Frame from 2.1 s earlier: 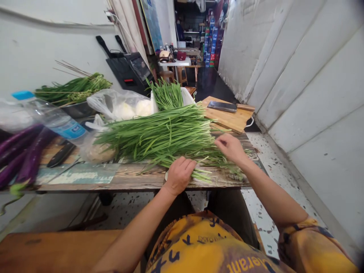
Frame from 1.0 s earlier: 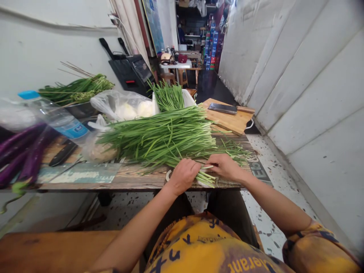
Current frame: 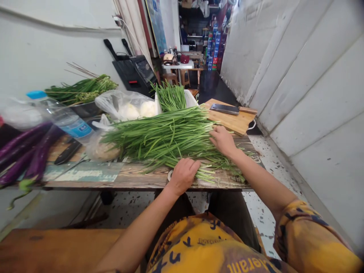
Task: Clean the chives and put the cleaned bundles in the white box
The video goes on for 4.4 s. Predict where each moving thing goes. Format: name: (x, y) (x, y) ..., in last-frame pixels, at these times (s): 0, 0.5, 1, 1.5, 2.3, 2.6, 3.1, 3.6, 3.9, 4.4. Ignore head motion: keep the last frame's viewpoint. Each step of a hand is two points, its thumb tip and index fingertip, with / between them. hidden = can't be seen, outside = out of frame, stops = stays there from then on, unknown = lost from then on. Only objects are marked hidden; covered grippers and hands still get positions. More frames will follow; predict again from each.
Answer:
left hand: (196, 168)/(199, 164) (194, 168)/(204, 158) (193, 169)/(202, 161) (196, 170)/(202, 163) (195, 168)/(199, 164) (193, 167)/(200, 160) (194, 167)/(200, 160) (195, 166)/(198, 164) stops
right hand: (210, 138)/(209, 136) (214, 158)/(210, 159) (213, 158)/(210, 157) (208, 154)/(214, 166) (224, 148)/(230, 159) (205, 149)/(205, 148) (205, 162)/(202, 164) (216, 145)/(214, 150) (209, 158)/(211, 159) (212, 151)/(218, 158)

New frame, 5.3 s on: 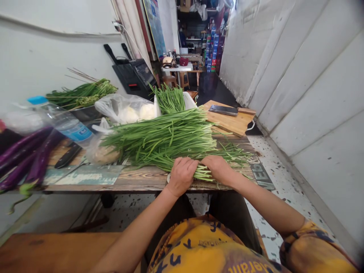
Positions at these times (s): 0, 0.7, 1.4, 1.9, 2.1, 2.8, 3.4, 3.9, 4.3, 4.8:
right hand: (203, 167)/(202, 167) (204, 144)/(207, 148) (204, 146)/(205, 146) (206, 168)/(202, 169) (208, 165)/(211, 170) (210, 153)/(219, 163) (206, 148)/(206, 149) (203, 164)/(199, 164) (215, 158)/(211, 157) (220, 146)/(223, 155)

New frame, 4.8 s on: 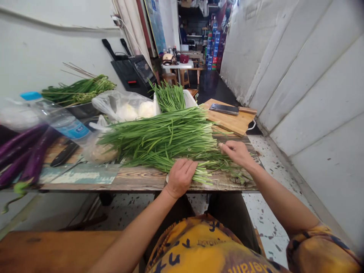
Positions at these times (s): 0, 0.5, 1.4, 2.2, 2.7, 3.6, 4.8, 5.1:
right hand: (221, 146)/(224, 155) (203, 164)/(206, 168) (214, 147)/(215, 147) (210, 167)/(209, 169) (205, 170)/(203, 171) (213, 158)/(213, 158) (212, 146)/(213, 149) (211, 144)/(214, 147)

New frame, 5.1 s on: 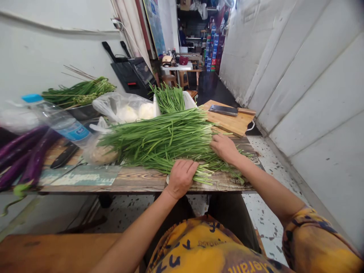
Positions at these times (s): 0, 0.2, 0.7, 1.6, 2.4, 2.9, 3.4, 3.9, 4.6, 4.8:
small bunch of chives: (169, 167) (170, 167) (170, 167) (170, 167) (170, 168) (170, 168) (169, 167) (169, 167) (177, 157) (179, 158)
left hand: (193, 170)/(199, 164) (192, 170)/(199, 160) (196, 172)/(200, 167) (194, 170)/(200, 165) (195, 173)/(201, 166) (193, 171)/(199, 165) (191, 171)/(197, 161) (192, 170)/(198, 165) (201, 159)/(206, 155) (203, 162)/(208, 155)
right hand: (211, 145)/(213, 148) (208, 158)/(208, 160) (207, 165)/(209, 167) (208, 143)/(210, 145) (205, 168)/(199, 166) (212, 159)/(219, 169) (206, 165)/(206, 166) (206, 152)/(208, 153) (207, 151)/(205, 152) (208, 154)/(207, 156)

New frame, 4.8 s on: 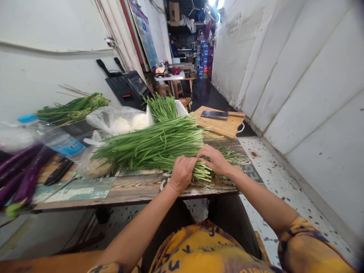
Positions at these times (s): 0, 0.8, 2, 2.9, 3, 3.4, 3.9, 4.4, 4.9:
right hand: (198, 159)/(197, 161) (219, 145)/(218, 145) (207, 154)/(205, 158) (208, 159)/(206, 160) (207, 158)/(205, 158) (199, 156)/(198, 159) (201, 156)/(201, 157) (205, 146)/(209, 153) (204, 157)/(203, 159)

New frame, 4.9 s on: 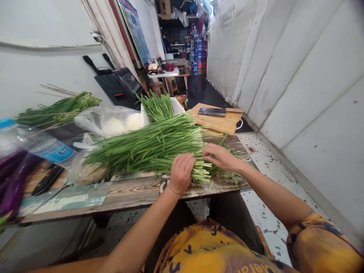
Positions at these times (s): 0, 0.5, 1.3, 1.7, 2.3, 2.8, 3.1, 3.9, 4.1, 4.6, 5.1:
right hand: (205, 156)/(203, 158) (206, 156)/(205, 158) (207, 148)/(205, 153) (201, 160)/(199, 164) (202, 161)/(200, 163) (202, 152)/(207, 157) (205, 146)/(215, 150) (204, 157)/(201, 160) (210, 160)/(209, 162) (198, 155)/(197, 155) (207, 158)/(209, 160)

